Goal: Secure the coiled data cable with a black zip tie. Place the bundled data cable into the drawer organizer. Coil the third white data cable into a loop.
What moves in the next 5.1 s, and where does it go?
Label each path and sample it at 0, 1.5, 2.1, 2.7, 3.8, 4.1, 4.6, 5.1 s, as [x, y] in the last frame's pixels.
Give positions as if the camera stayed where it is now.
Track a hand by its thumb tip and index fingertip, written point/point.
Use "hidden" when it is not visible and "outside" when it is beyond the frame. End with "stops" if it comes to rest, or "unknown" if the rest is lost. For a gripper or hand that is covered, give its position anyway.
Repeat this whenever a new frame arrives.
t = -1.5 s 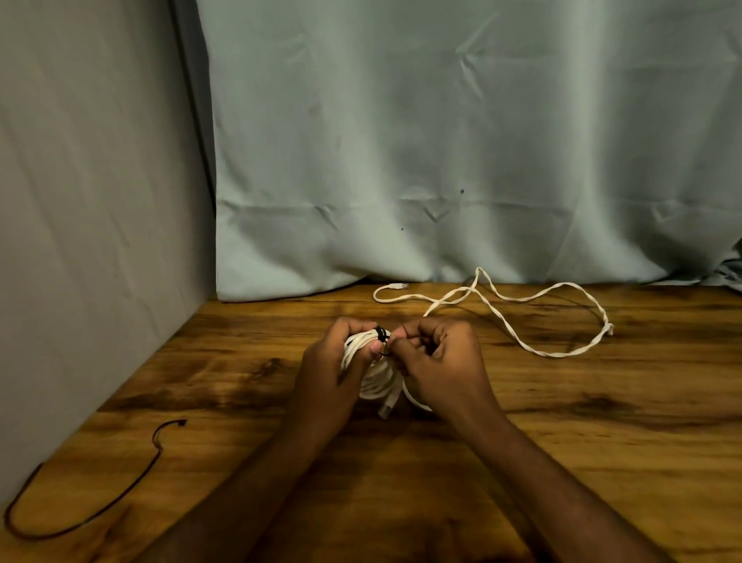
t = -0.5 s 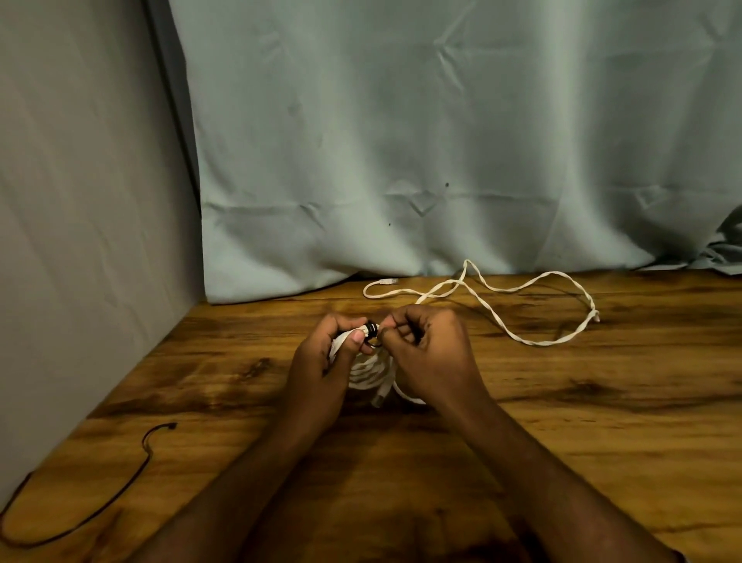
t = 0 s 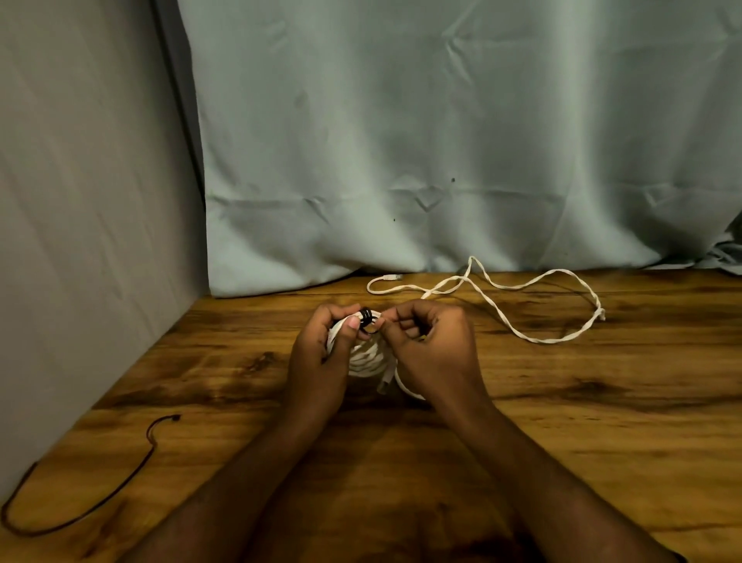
white cable coil bound with black tie: [363, 347] [370, 365] [363, 363] [374, 338] hidden hidden hidden hidden
left hand: [354, 317]/[362, 307] [366, 345]/[385, 319] [360, 336]/[373, 322] [355, 332]/[345, 316] unknown
right hand: [384, 321]/[380, 320] [378, 336]/[380, 354] [366, 331]/[364, 354] [393, 328]/[404, 329] unknown

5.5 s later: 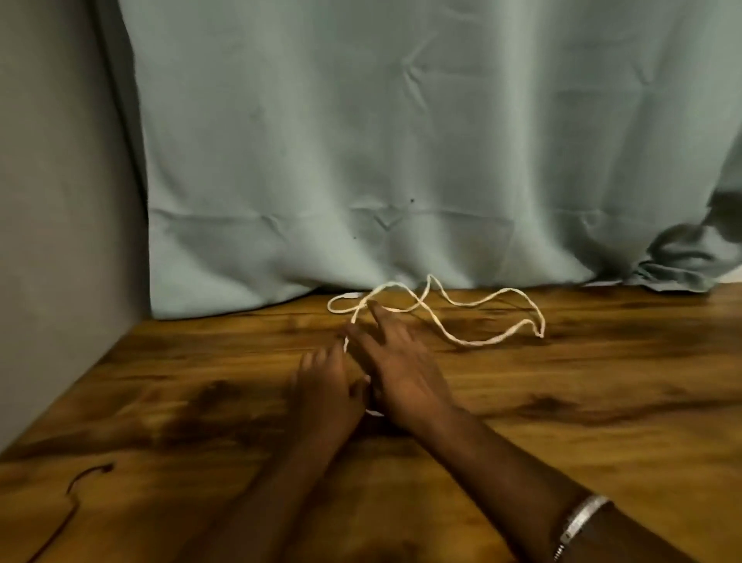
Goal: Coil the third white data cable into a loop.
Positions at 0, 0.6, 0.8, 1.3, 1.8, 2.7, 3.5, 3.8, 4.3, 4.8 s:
twisted white data cable: [435, 317] [483, 343] [491, 346] [483, 365] [491, 363] [443, 311] [439, 333] [452, 352] [467, 378] [361, 339]
left hand: [369, 377]/[349, 349] [362, 337]/[362, 336] [365, 332]/[383, 338] [328, 319]/[343, 314] [341, 333]/[359, 355] [333, 318]/[356, 327] [328, 333]/[342, 327] [342, 342]/[357, 356] [357, 346]/[365, 370] [335, 312]/[342, 345]
right hand: [363, 389]/[347, 321] [378, 320]/[380, 321] [383, 320]/[387, 323] [356, 361]/[341, 348] [358, 336]/[348, 331] [367, 330]/[358, 334] [328, 378]/[317, 379] [327, 361]/[329, 360] [344, 341]/[360, 344] [369, 315]/[364, 349]

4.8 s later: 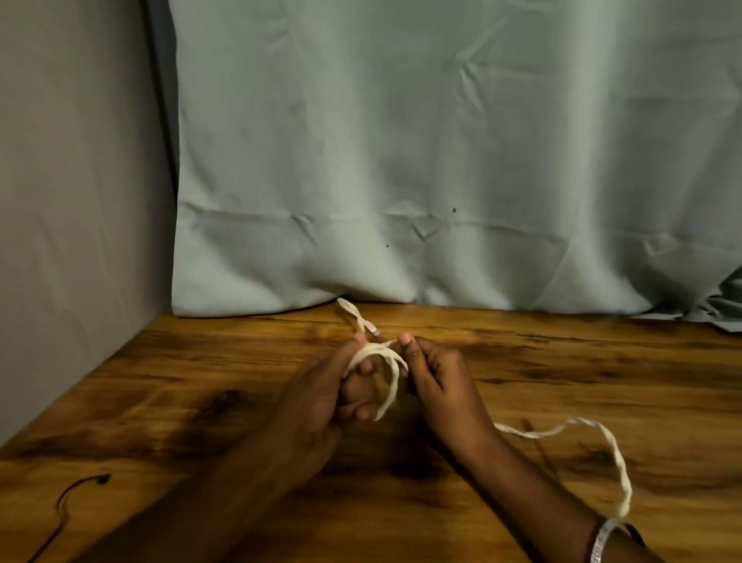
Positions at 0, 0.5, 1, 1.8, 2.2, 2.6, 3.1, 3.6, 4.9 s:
twisted white data cable: [388, 360] [337, 349] [391, 337] [381, 370] [393, 358] [320, 319] [263, 316] [321, 399] [381, 378]
left hand: [365, 330]/[371, 370] [277, 300]/[317, 304] [340, 337]/[357, 349] [377, 347]/[397, 393] [376, 328]/[383, 372] [284, 280]/[294, 301] [220, 280]/[239, 296] [322, 322]/[325, 359] [365, 327]/[346, 371]
right hand: [401, 335]/[392, 372] [343, 419]/[334, 406] [323, 416]/[331, 421] [393, 355]/[399, 375] [404, 344]/[400, 371] [387, 369]/[387, 397] [361, 412]/[358, 410] [350, 406]/[344, 398] [411, 372]/[406, 370]

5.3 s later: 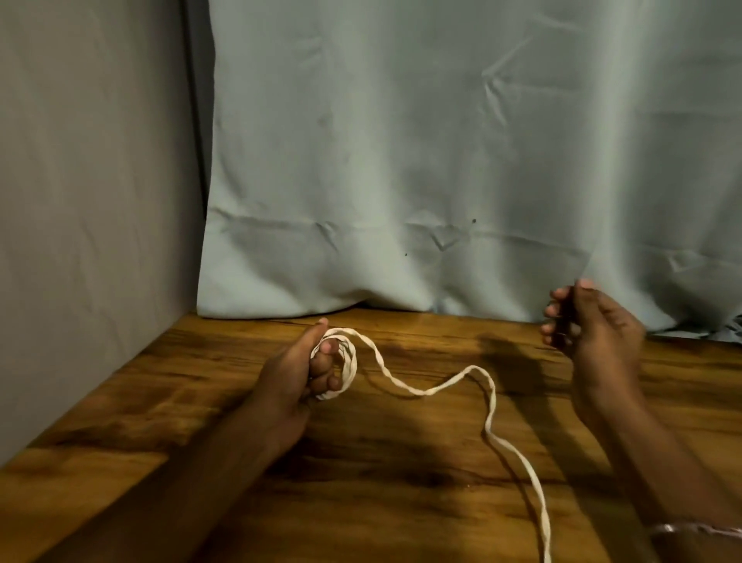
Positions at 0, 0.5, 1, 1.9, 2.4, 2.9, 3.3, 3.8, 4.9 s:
twisted white data cable: [345, 362] [355, 372] [388, 374] [359, 355] [375, 408] [388, 426] [374, 378] [320, 341] [351, 359]
left hand: [330, 321]/[329, 352] [354, 334]/[357, 375] [367, 325]/[396, 362] [378, 362]/[383, 358] [394, 363]/[394, 406] [405, 365]/[399, 422] [372, 329]/[373, 376] [304, 298]/[316, 326] [353, 336]/[354, 376]
right hand: [581, 283]/[552, 296] [374, 385]/[386, 311] [395, 389]/[372, 365] [366, 440]/[364, 420] [383, 376]/[388, 384] [407, 365]/[397, 387] [406, 361]/[395, 379] [379, 386]/[375, 403] [347, 452]/[330, 422]

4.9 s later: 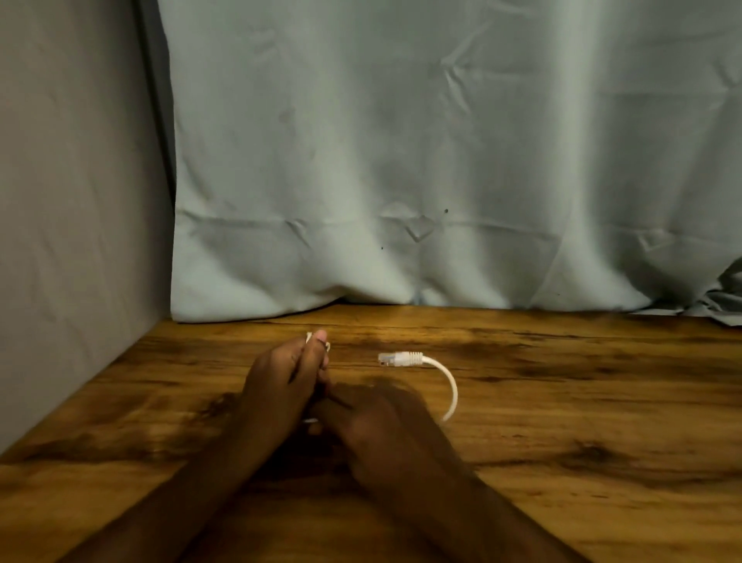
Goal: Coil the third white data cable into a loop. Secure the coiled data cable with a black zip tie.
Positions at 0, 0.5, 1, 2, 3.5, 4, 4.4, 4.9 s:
twisted white data cable: [322, 354] [339, 403] [356, 412] [342, 375] [349, 359] [346, 356] [342, 355] [327, 376]
left hand: [323, 332]/[326, 371] [353, 356]/[345, 407] [363, 350]/[346, 402] [316, 320]/[345, 369] [336, 350]/[347, 346] [328, 349]/[341, 352] [326, 355]/[344, 375] [334, 380]/[314, 374]
right hand: [321, 447]/[303, 418] [344, 383]/[353, 375] [367, 349]/[362, 372] [364, 362]/[348, 346] [340, 375]/[343, 351] [344, 373]/[330, 364] [351, 363]/[335, 370] [342, 378]/[324, 383]

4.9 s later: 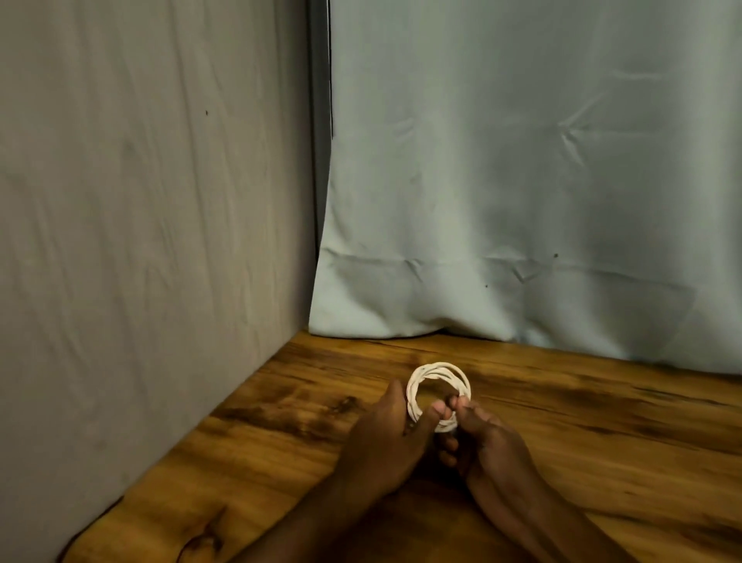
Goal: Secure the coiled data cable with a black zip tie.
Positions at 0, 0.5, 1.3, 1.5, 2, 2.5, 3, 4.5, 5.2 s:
twisted white data cable: [438, 396] [424, 407] [471, 381] [475, 380] [476, 379] [472, 378] [478, 371] [449, 387] [444, 393]
black zip tie: [87, 528] [246, 477] [456, 409] [435, 430] [424, 448] [422, 421] [425, 408] [442, 382] [438, 387]
left hand: [446, 399]/[426, 392] [223, 528]/[222, 493] [438, 461]/[450, 452] [434, 486]/[448, 480] [458, 409]/[458, 425] [436, 390]/[442, 391] [436, 392]/[437, 402] [446, 396]/[442, 386] [443, 396]/[434, 392]
right hand: [450, 400]/[435, 401] [436, 407]/[428, 411] [480, 391]/[474, 389] [484, 379]/[475, 389] [485, 380]/[472, 385] [483, 377]/[468, 390] [489, 371]/[476, 378] [457, 387]/[440, 377] [453, 389]/[433, 387]

